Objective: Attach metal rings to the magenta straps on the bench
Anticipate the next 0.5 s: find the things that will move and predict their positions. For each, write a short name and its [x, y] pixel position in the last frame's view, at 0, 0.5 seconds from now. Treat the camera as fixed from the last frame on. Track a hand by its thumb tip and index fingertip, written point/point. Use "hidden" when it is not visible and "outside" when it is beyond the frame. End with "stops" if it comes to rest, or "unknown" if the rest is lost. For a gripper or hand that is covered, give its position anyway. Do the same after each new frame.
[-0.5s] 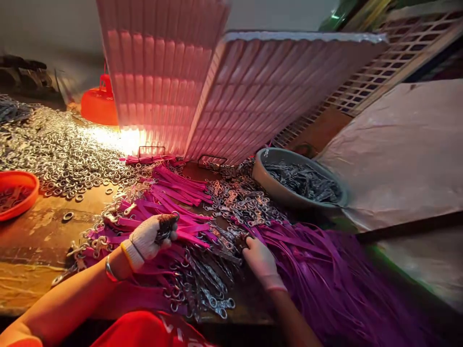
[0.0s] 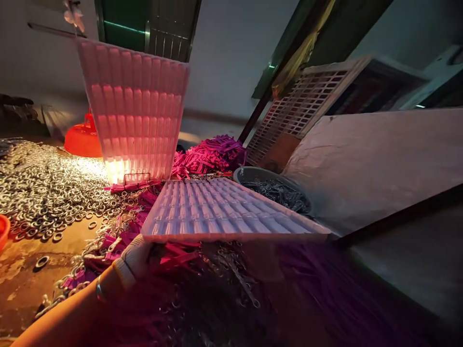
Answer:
pink ribbed plastic tray: [221, 207] [225, 134]
left hand: [165, 235]/[162, 236] [185, 146]/[183, 151]
right hand: [237, 232]/[228, 223] [245, 125]/[249, 128]

